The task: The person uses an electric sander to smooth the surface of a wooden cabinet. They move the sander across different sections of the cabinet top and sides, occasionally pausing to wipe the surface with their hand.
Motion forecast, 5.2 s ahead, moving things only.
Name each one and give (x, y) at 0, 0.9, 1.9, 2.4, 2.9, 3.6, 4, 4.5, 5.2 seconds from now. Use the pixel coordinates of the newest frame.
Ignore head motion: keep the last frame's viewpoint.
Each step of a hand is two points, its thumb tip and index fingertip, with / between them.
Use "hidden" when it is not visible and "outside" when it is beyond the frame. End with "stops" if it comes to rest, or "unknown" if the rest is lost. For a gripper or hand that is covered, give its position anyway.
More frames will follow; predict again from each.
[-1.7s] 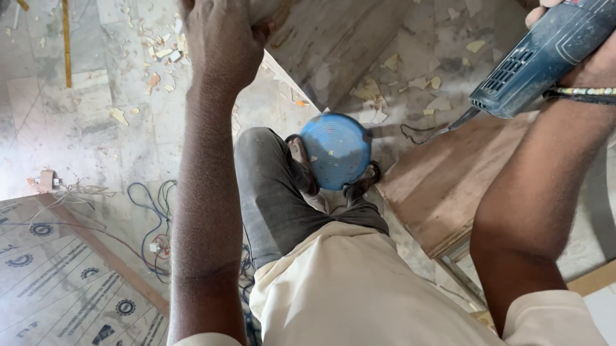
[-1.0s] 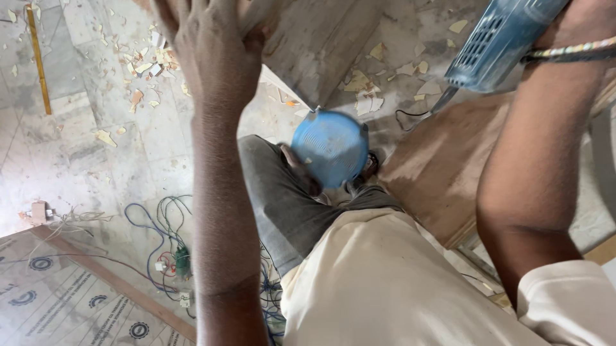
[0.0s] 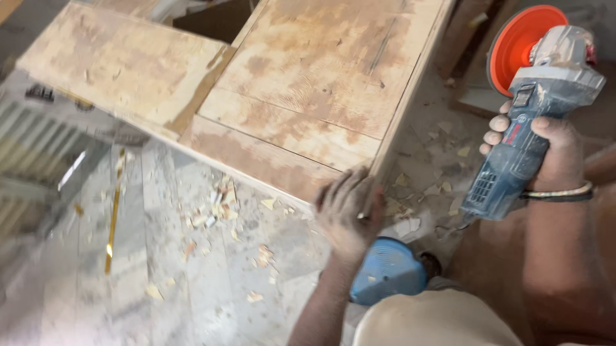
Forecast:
blue electric sander with orange disc: (531, 113) (510, 74) (539, 132) (545, 72) (550, 13) outside outside outside (414, 5)
left hand: (374, 186)/(369, 176) (353, 156)/(351, 167) (333, 151)/(329, 152) (389, 159)/(353, 102) (370, 136)/(346, 88) (364, 115)/(350, 73) (360, 105)/(344, 71) outside/(427, 16) (470, 27)/(457, 39)
right hand: (539, 130)/(512, 117) (526, 79)/(496, 79) (531, 95)/(508, 95) (556, 112)/(535, 107) outside outside outside outside outside/(406, 6)

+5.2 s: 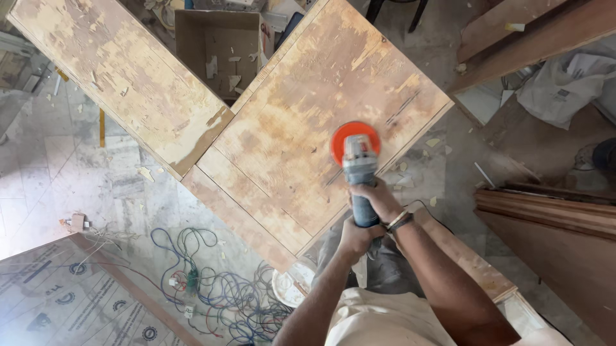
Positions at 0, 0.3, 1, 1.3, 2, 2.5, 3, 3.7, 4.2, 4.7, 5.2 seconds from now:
blue electric sander with orange disc: (360, 178) (379, 134) (385, 99) (374, 76) (368, 57) (362, 43) (344, 3) (349, 7) (331, 19) (319, 45) (305, 73)
left hand: (382, 224)/(378, 214) (386, 190)/(382, 186) (382, 155)/(377, 155) (379, 127)/(377, 132) (386, 105)/(383, 109) (384, 86)/(380, 93) (375, 36)/(370, 46) (380, 48)/(376, 53) (361, 56)/(358, 62) (352, 83)/(350, 85) (340, 105)/(338, 108)
right hand: (353, 183)/(351, 183) (370, 142)/(366, 143) (377, 99)/(374, 97) (366, 73)/(365, 77) (362, 54)/(358, 59) (353, 37)/(350, 46) outside/(330, 1) (340, 2)/(336, 11) (319, 9)/(318, 21) (307, 40)/(308, 49) (292, 71)/(295, 76)

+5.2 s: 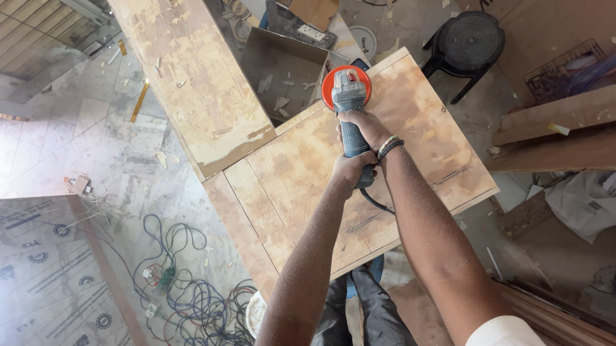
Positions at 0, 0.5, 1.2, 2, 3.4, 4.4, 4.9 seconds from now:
blue electric sander with orange disc: (351, 120) (334, 135) (299, 159) (265, 223) (314, 212) (377, 179) (406, 209)
left hand: (375, 158)/(372, 159) (361, 172)/(359, 172) (331, 192)/(331, 191) (301, 251)/(304, 248) (344, 252)/(344, 248) (397, 228)/(393, 225) (417, 258)/(413, 252)
right hand: (341, 116)/(342, 120) (323, 133)/(325, 136) (288, 160)/(292, 160) (256, 227)/(259, 223) (304, 218)/(307, 212) (371, 179)/(368, 178) (398, 210)/(395, 206)

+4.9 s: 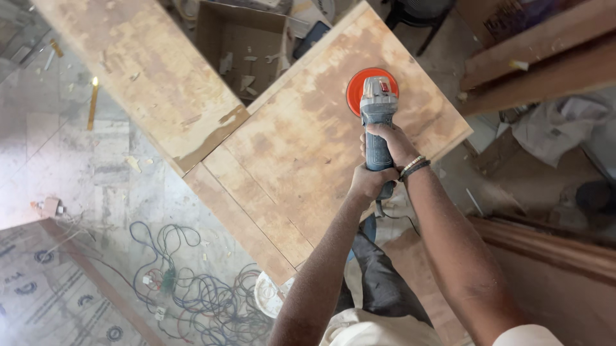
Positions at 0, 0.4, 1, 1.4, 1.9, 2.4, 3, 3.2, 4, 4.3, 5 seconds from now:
blue electric sander with orange disc: (377, 130) (420, 166) (404, 138) (378, 108) (273, 164) (210, 178) (198, 218) (193, 198) (126, 190) (117, 185) (166, 201)
left hand: (395, 175)/(391, 172) (428, 216)/(422, 209) (421, 184)/(416, 180) (400, 152)/(396, 152) (311, 193)/(310, 188) (251, 204)/(251, 200) (244, 233)/(244, 228) (236, 217)/(239, 215) (166, 209)/(172, 207) (152, 200)/(161, 200) (208, 221)/(210, 218)
right hand: (369, 129)/(366, 128) (412, 167)/(407, 164) (399, 137)/(393, 136) (371, 106)/(367, 108) (264, 167)/(267, 165) (198, 183)/(204, 180) (187, 229)/(194, 222) (181, 206)/(189, 203) (113, 197)/(128, 194) (105, 189)/(122, 190) (156, 210)/(164, 206)

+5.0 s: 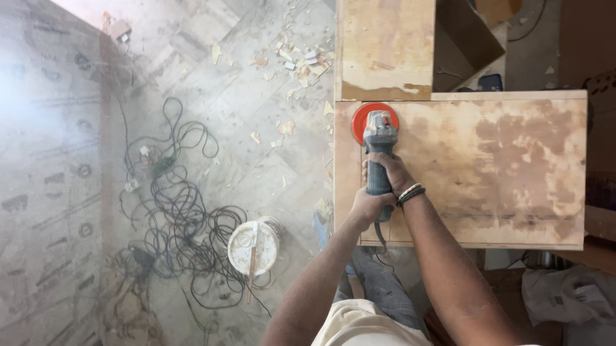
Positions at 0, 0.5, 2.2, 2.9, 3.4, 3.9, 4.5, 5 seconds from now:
blue electric sander with orange disc: (379, 154) (469, 208) hidden hidden outside outside (282, 312) (286, 318)
round blue plastic stool: (332, 235) (332, 235) (332, 235) (332, 235) (332, 235) (332, 235) (379, 273) (332, 243)
left hand: (395, 198)/(391, 196) (463, 252)/(456, 247) (370, 287)/(418, 263) (378, 264)/(430, 268) (382, 259)/(422, 269) (339, 280)/(355, 281) (374, 263)/(376, 252) (335, 229)/(333, 220)
right hand: (373, 154)/(369, 154) (465, 204)/(455, 203) unknown

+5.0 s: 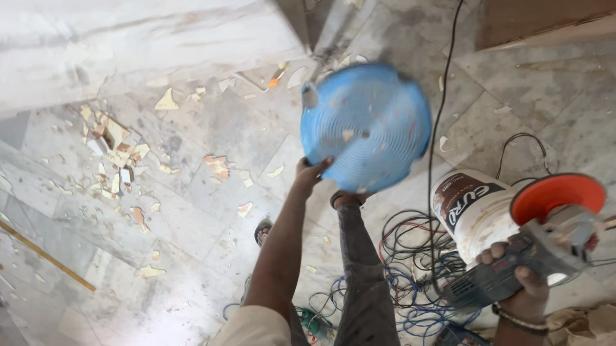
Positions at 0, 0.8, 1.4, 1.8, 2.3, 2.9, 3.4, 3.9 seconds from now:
blue electric sander with orange disc: (525, 255) (436, 283) (345, 179) outside outside outside outside outside
round blue plastic stool: (366, 133) (259, 159) stops
left hand: (329, 161)/(320, 159) (239, 237)/(235, 228) outside outside outside outside (38, 109)/(68, 90) (47, 154)/(73, 121)
right hand: (519, 270)/(513, 248) (442, 257)/(436, 219) (302, 230)/(297, 165) outside unknown

